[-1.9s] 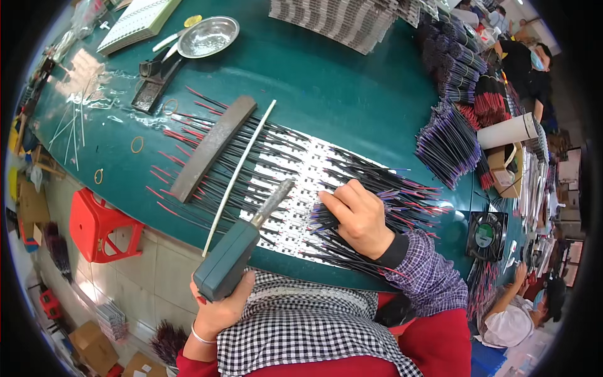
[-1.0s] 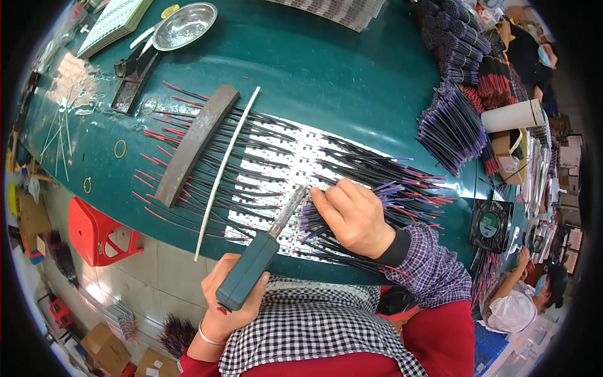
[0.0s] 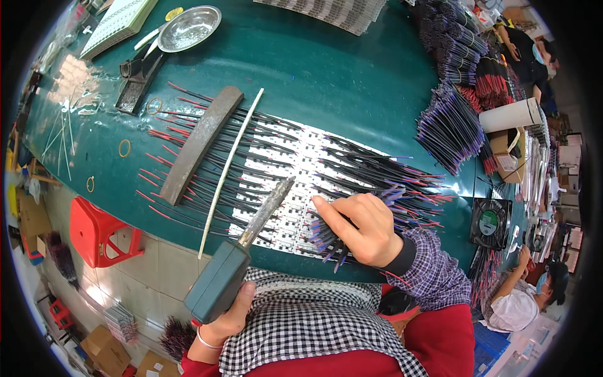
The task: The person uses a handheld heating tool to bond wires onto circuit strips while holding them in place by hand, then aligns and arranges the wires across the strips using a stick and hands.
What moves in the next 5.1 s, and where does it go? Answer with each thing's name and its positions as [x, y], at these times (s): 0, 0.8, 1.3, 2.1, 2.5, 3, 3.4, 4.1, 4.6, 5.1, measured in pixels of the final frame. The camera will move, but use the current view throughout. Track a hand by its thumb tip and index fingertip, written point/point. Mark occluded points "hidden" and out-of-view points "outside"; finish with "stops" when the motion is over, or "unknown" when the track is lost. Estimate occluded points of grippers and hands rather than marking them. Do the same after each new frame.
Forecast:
dark green soldering gun: [231, 261] [255, 259] [258, 262] [257, 266] [250, 268] [256, 265] [235, 273] [239, 261] [259, 257] [249, 262]
handful of black wires with purple tips: [353, 222] [342, 218] [340, 218] [339, 218] [341, 216] [339, 220] [340, 223] [363, 247] [339, 225] [338, 226]
left hand: [249, 290]/[240, 265] [262, 285]/[255, 271] [263, 286]/[257, 276] [263, 289]/[258, 277] [257, 288]/[253, 279] [257, 290]/[250, 279] [251, 292]/[243, 282] [253, 288]/[246, 272] [265, 285]/[258, 274] [258, 289]/[253, 278]
right hand: [335, 225]/[319, 201] [330, 220]/[316, 198] [329, 219]/[317, 198] [328, 218]/[316, 198] [333, 215]/[316, 199] [324, 222]/[318, 204] [327, 219]/[315, 200] [345, 245]/[338, 217] [330, 220]/[320, 201] [324, 219]/[319, 203]

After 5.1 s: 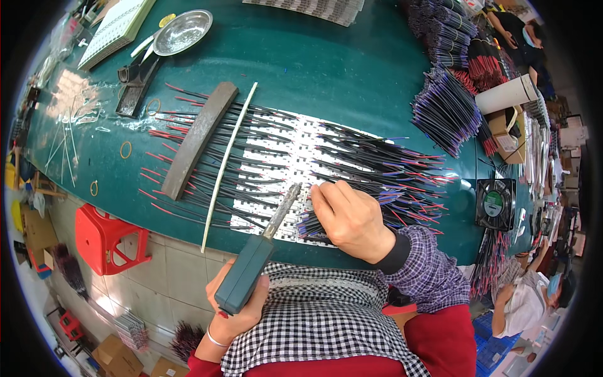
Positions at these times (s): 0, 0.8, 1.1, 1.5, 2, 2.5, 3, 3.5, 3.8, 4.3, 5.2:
dark green soldering gun: [253, 255] [240, 258] [239, 260] [241, 260] [237, 262] [249, 261] [254, 261] [240, 270] [249, 263] [252, 260] [199, 201]
left hand: [263, 283]/[257, 272] [256, 279]/[250, 277] [256, 280]/[249, 276] [256, 282]/[247, 272] [255, 284]/[247, 279] [259, 283]/[251, 271] [261, 285]/[256, 275] [251, 289]/[242, 277] [256, 285]/[248, 273] [254, 283]/[250, 272] [210, 270]/[206, 268]
right hand: [325, 207]/[318, 190] [328, 219]/[312, 196] [328, 227]/[315, 205] [328, 212]/[314, 191] [323, 214]/[316, 196] [327, 219]/[314, 198] [324, 218]/[314, 198] [322, 218]/[318, 201] [323, 220]/[317, 202] [320, 219]/[316, 199] [298, 222]/[299, 203]

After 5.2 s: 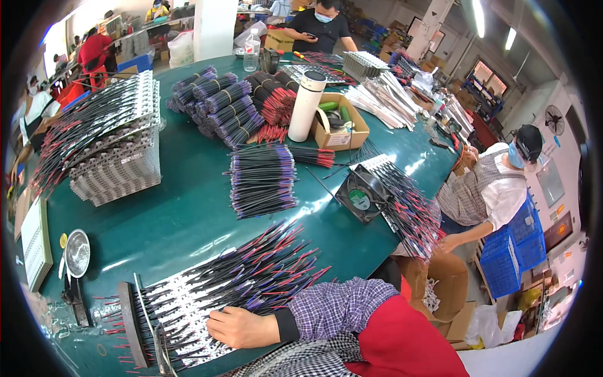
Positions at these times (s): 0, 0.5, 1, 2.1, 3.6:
dark green soldering gun: [164, 360] [169, 353] [170, 354] [156, 327] outside
handful of black wires with purple tips: [247, 315] [244, 310] [244, 308] [238, 303] [236, 324]
right hand: [224, 338]/[214, 327] [221, 334]/[210, 325] [222, 333]/[213, 325] [215, 331]/[212, 325] [235, 331]/[216, 325]

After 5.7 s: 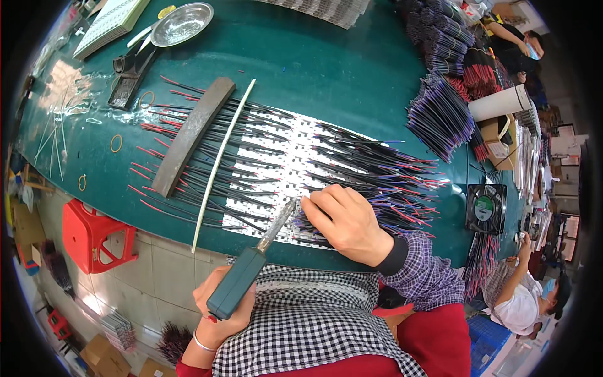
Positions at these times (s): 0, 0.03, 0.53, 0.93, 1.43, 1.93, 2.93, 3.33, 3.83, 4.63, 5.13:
dark green soldering gun: [247, 267] [247, 267] [248, 267] [217, 275] [219, 271] [233, 271] [244, 269] [217, 283] [241, 274] [189, 290] [126, 296]
handful of black wires with purple tips: [334, 215] [333, 215] [334, 215] [334, 215] [338, 228] [331, 226] [330, 225] [327, 226] [327, 227] [329, 228] [331, 238]
left hand: [249, 287]/[244, 277] [249, 287]/[244, 277] [249, 285]/[242, 272] [234, 290]/[228, 279] [236, 288]/[227, 278] [244, 291]/[236, 279] [249, 289]/[244, 280] [233, 298]/[227, 287] [246, 295]/[240, 284] [218, 306]/[211, 296] [159, 312]/[137, 290]
right hand: [318, 220]/[309, 202] [318, 221]/[309, 203] [317, 223]/[309, 205] [315, 222]/[309, 207] [320, 230]/[307, 205] [315, 226]/[308, 210] [313, 231]/[306, 212] [312, 232]/[308, 215] [313, 231]/[308, 215] [308, 234]/[305, 220] [314, 243]/[297, 218]

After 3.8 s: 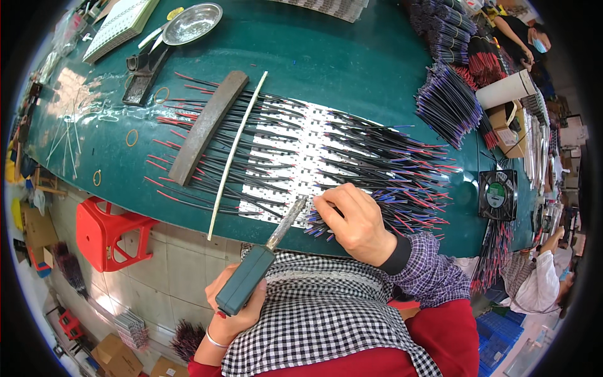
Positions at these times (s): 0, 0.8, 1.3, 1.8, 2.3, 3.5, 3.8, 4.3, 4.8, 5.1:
dark green soldering gun: [255, 263] [203, 279] [139, 284] [199, 260] [231, 260] [249, 270] [247, 270] [256, 269] [248, 269] [254, 265]
handful of black wires with purple tips: [341, 213] [343, 214] [345, 222] stops
left hand: [260, 285]/[254, 274] [232, 295]/[225, 284] [171, 301]/[150, 279] [223, 285]/[203, 260] [245, 287]/[235, 269] [256, 292]/[250, 282] [252, 293]/[247, 283] [257, 291]/[251, 281] [252, 293]/[248, 284] [254, 288]/[250, 280]
right hand: [328, 217]/[321, 201] [322, 221]/[319, 207] [328, 229]/[311, 203] [327, 237]/[317, 217] [335, 227]/[317, 205] [326, 226]/[319, 210] stops

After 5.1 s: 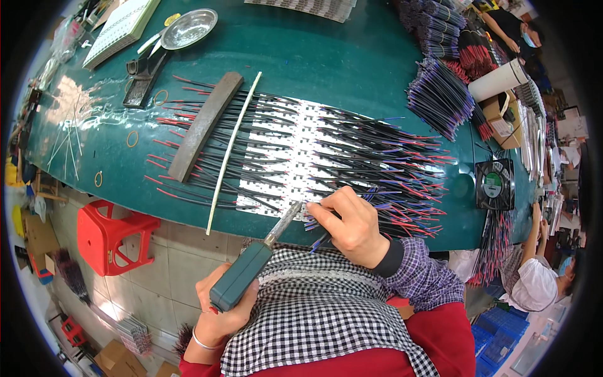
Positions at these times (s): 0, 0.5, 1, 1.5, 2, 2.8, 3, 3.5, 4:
dark green soldering gun: [253, 260] [249, 260] [250, 258] [241, 260] [243, 263] [249, 261] [234, 266] [230, 266] [226, 267]
handful of black wires with purple tips: [339, 215] [340, 214] [340, 213] [339, 214] [338, 216] [338, 215] [339, 216] [354, 228] [343, 228]
left hand: [253, 284]/[249, 275] [249, 285]/[245, 276] [249, 284]/[245, 274] [247, 288]/[242, 276] [247, 290]/[242, 277] [249, 290]/[244, 280] [245, 293]/[238, 281] [246, 293]/[237, 273] [244, 296]/[233, 270]
right hand: [323, 221]/[315, 205] [323, 220]/[316, 207] [322, 220]/[315, 206] [321, 222]/[314, 208] [322, 222]/[314, 207] [325, 221]/[314, 207] [325, 222]/[314, 207] [336, 230]/[320, 210] [327, 236]/[309, 218]

